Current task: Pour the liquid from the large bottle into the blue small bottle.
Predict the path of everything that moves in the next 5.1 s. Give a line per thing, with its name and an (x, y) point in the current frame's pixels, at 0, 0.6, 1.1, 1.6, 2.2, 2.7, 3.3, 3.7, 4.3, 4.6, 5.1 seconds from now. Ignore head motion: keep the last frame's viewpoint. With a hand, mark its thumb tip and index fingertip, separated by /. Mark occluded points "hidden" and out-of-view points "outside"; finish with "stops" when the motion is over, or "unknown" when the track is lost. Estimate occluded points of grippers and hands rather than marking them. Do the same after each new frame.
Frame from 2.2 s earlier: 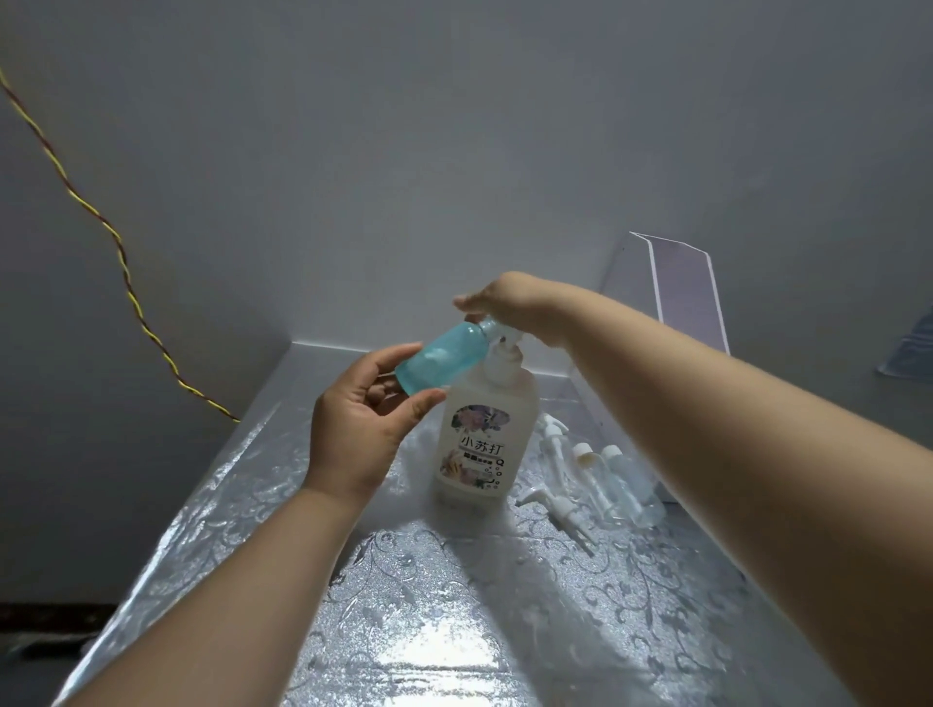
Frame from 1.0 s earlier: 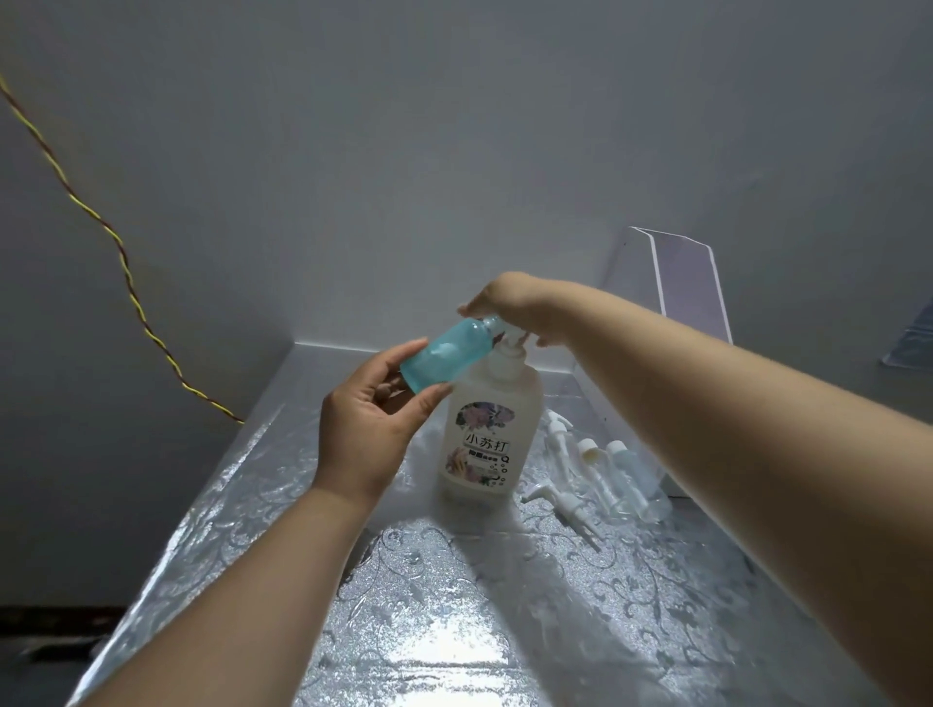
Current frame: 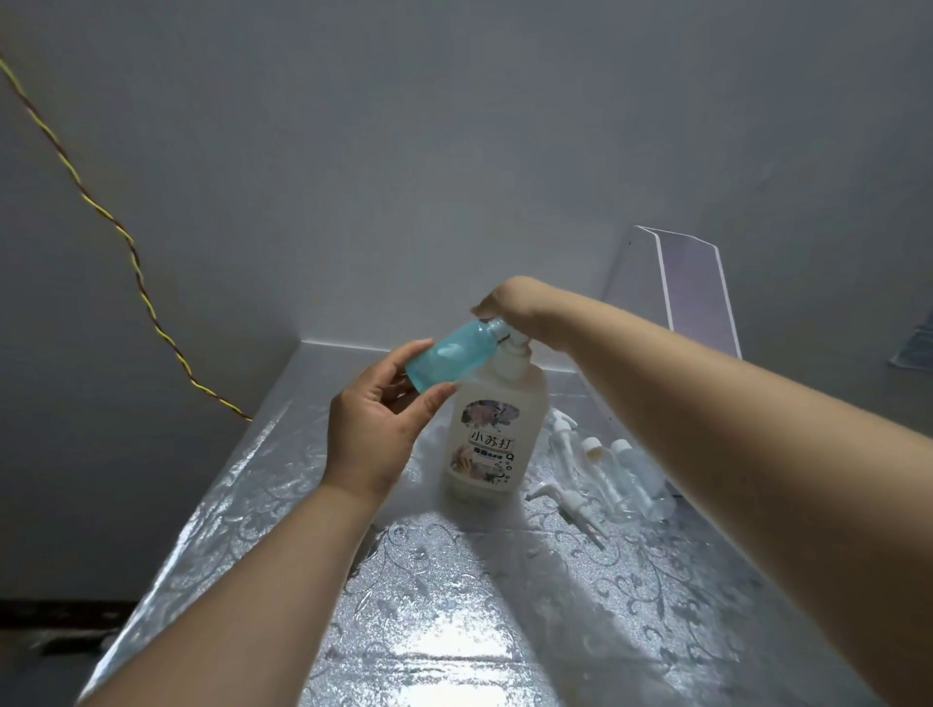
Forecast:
left hand: (453, 388)/(432, 339) (451, 387)/(431, 343) (451, 385)/(433, 345) (451, 384)/(433, 344) (449, 381)/(432, 344) (449, 383)/(431, 340) (450, 384)/(433, 343) (453, 387)/(433, 347) (456, 393)/(438, 353) stops
right hand: (476, 310)/(481, 320) (492, 327)/(477, 326) (489, 324)/(488, 334) (467, 311)/(479, 318) (466, 288)/(479, 306) (456, 285)/(476, 319) (461, 292)/(476, 318) (466, 302)/(475, 318) (462, 306)/(473, 320) (458, 285)/(479, 315) (459, 308)/(473, 319)

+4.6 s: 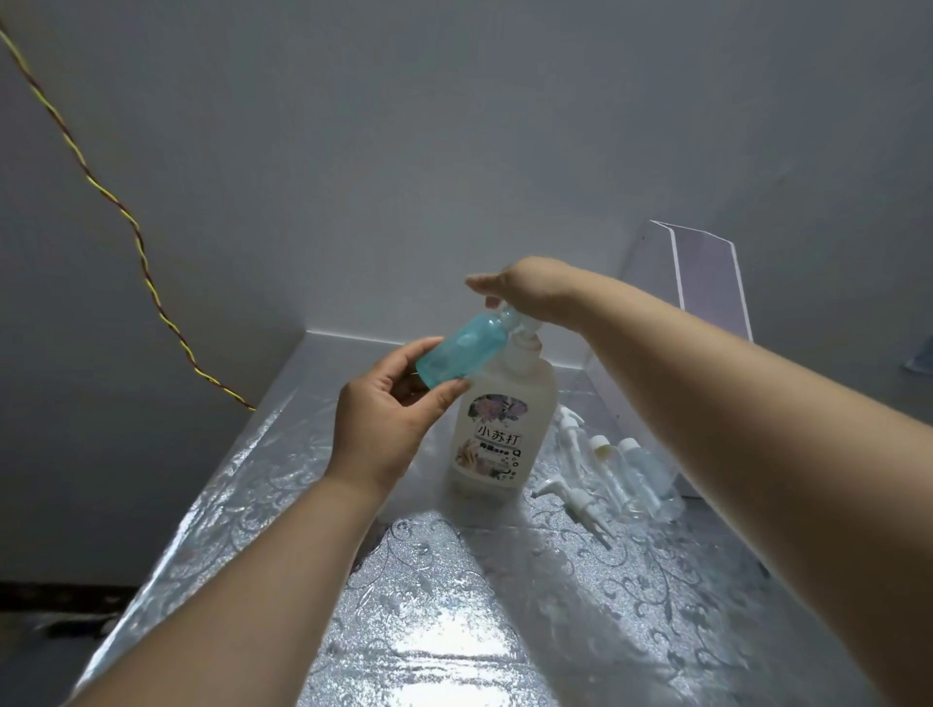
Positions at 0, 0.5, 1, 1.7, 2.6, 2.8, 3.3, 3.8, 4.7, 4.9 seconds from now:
right hand: (467, 276)/(488, 308) (468, 300)/(482, 312) (469, 295)/(481, 315) (466, 302)/(480, 313) (461, 280)/(480, 310) (462, 292)/(475, 319) (459, 281)/(473, 317) (458, 277)/(473, 319) (463, 294)/(478, 324) (463, 293)/(478, 328)

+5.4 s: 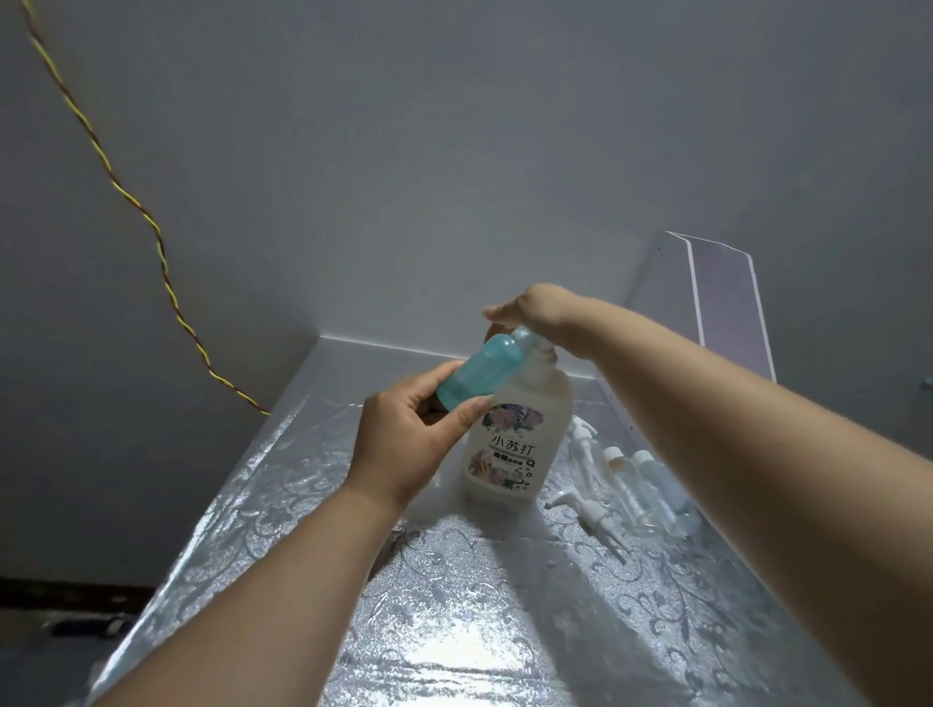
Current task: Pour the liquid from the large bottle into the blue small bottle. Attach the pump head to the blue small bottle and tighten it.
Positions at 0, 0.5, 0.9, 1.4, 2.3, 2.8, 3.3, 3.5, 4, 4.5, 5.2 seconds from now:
small blue bottle: (481, 372) (481, 370) (482, 366) (480, 367) (482, 370) (482, 366) (482, 365) (481, 367) (478, 364) (458, 348) (530, 430)
left hand: (496, 405)/(486, 367) (495, 403)/(483, 363) (494, 399)/(482, 359) (495, 400)/(482, 362) (497, 402)/(484, 358) (495, 400)/(484, 358) (497, 400)/(483, 358) (493, 398)/(481, 358) (484, 396)/(473, 358) (459, 387)/(465, 366) (529, 499)/(554, 436)
right hand: (484, 308)/(493, 334) (480, 308)/(490, 332) (478, 285)/(494, 325) (476, 291)/(490, 332) (478, 297)/(486, 333) (478, 291)/(488, 330) (476, 279)/(491, 323) (476, 290)/(487, 331) (511, 238)/(492, 300) (574, 254)/(548, 291) (594, 483)/(602, 493)

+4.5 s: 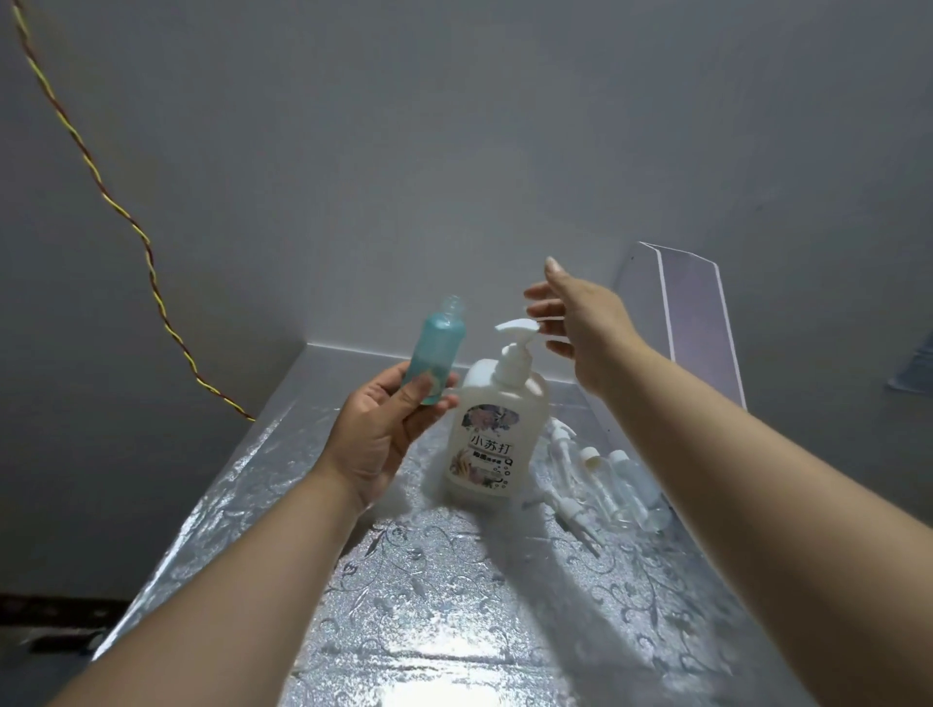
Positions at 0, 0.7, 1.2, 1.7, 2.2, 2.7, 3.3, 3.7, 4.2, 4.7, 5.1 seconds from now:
small blue bottle: (436, 351) (505, 430) (517, 466) (514, 460) (514, 458) (515, 452) stops
white pump head with short tube: (563, 510) (563, 510) (564, 509) (582, 356) (545, 390) (544, 388) (545, 382) (550, 393) (540, 383) stops
left hand: (435, 387)/(444, 369) (497, 488)/(525, 433) (523, 525)/(533, 461) (518, 516)/(524, 455) (522, 510)/(521, 452) (522, 502)/(518, 449) (513, 491)/(513, 448) (517, 498)/(519, 448) (521, 491)/(520, 446) stops
right hand: (546, 263)/(523, 298) (568, 480)/(576, 489) (560, 497)/(577, 464) (574, 364)/(585, 343) (529, 401)/(531, 386) (538, 392)/(531, 378) (538, 393)/(531, 373) (507, 415)/(534, 385) (524, 400)/(524, 382) (531, 397)/(521, 384) (535, 402)/(525, 386)

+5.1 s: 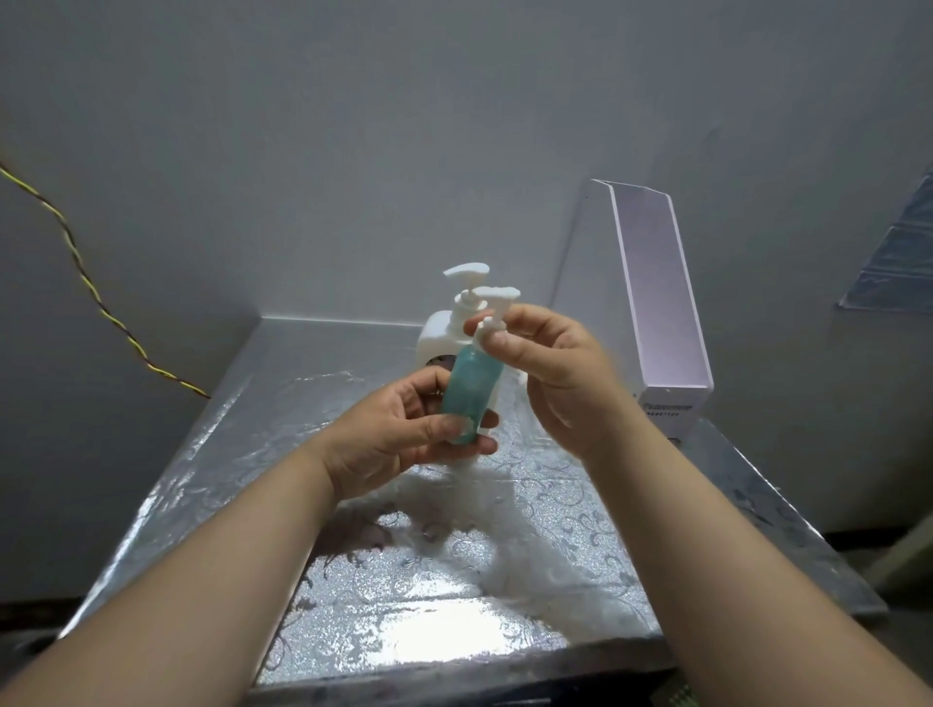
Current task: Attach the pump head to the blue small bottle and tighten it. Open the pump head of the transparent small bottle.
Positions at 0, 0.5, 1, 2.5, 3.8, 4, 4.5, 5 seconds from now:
small blue bottle: (471, 392) (475, 393) (534, 387) (511, 409) stops
white pump head with short tube: (491, 324) (494, 318) (538, 323) hidden hidden hidden hidden hidden
small transparent bottle: hidden hidden hidden (527, 378) (466, 411) stops
white pump head with long tube: hidden hidden hidden (543, 307) (475, 328) (475, 330) (477, 327) (469, 322)
left hand: (475, 429)/(484, 390) (482, 423)/(501, 402) (469, 401)/(479, 378) (476, 419)/(479, 379) (476, 429)/(486, 379) (476, 424)/(488, 378) (473, 427)/(487, 380) (468, 425)/(482, 378)
right hand: (482, 342)/(474, 329) (473, 335)/(502, 330) (511, 324)/(534, 347) (517, 323)/(554, 302) (490, 345)/(506, 335) (477, 347)/(501, 334) (459, 356)/(483, 331) (476, 334)/(497, 314)

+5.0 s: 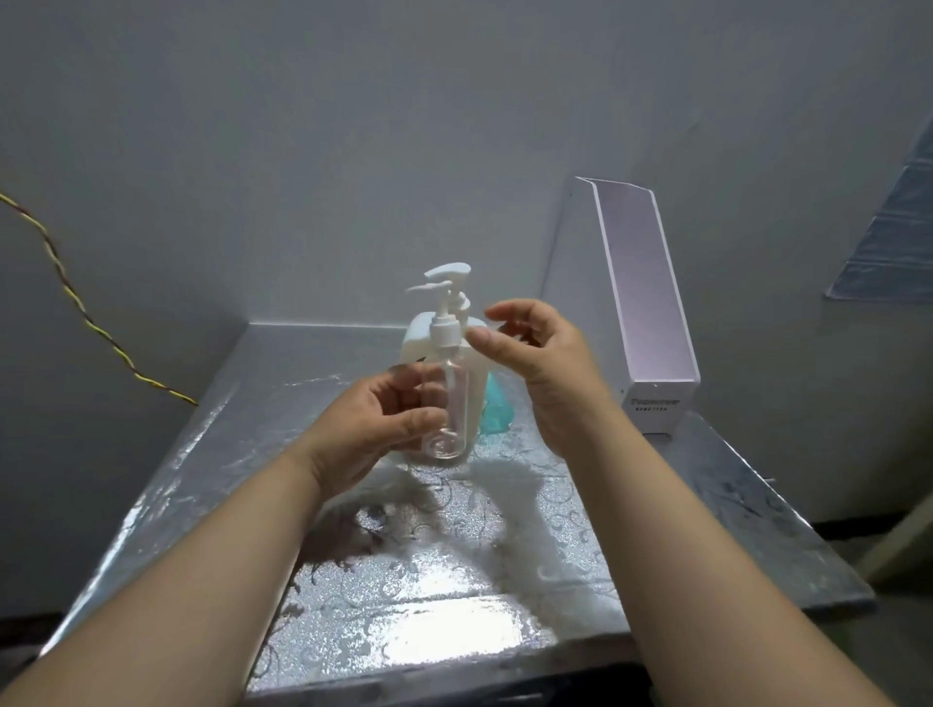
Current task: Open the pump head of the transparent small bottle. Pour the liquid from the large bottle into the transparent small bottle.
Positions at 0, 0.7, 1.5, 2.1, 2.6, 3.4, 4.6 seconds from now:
small transparent bottle: (445, 408) (454, 412) (441, 410) (434, 403) (433, 395) (417, 375) (394, 331)
white pump head with long tube: (445, 322) (477, 292) (485, 251) (514, 277) (519, 409) (503, 453) (503, 453)
left hand: (449, 426)/(465, 378) (454, 437)/(473, 386) (448, 439)/(465, 390) (439, 429)/(455, 381) (440, 421)/(447, 368) (429, 397)/(437, 345) (407, 363)/(387, 302)
right hand: (458, 334)/(479, 314) (463, 303)/(473, 306) (466, 257)/(473, 248) (490, 268)/(512, 304) (521, 398)/(534, 404) (515, 351)/(522, 361) (421, 257)/(435, 259)

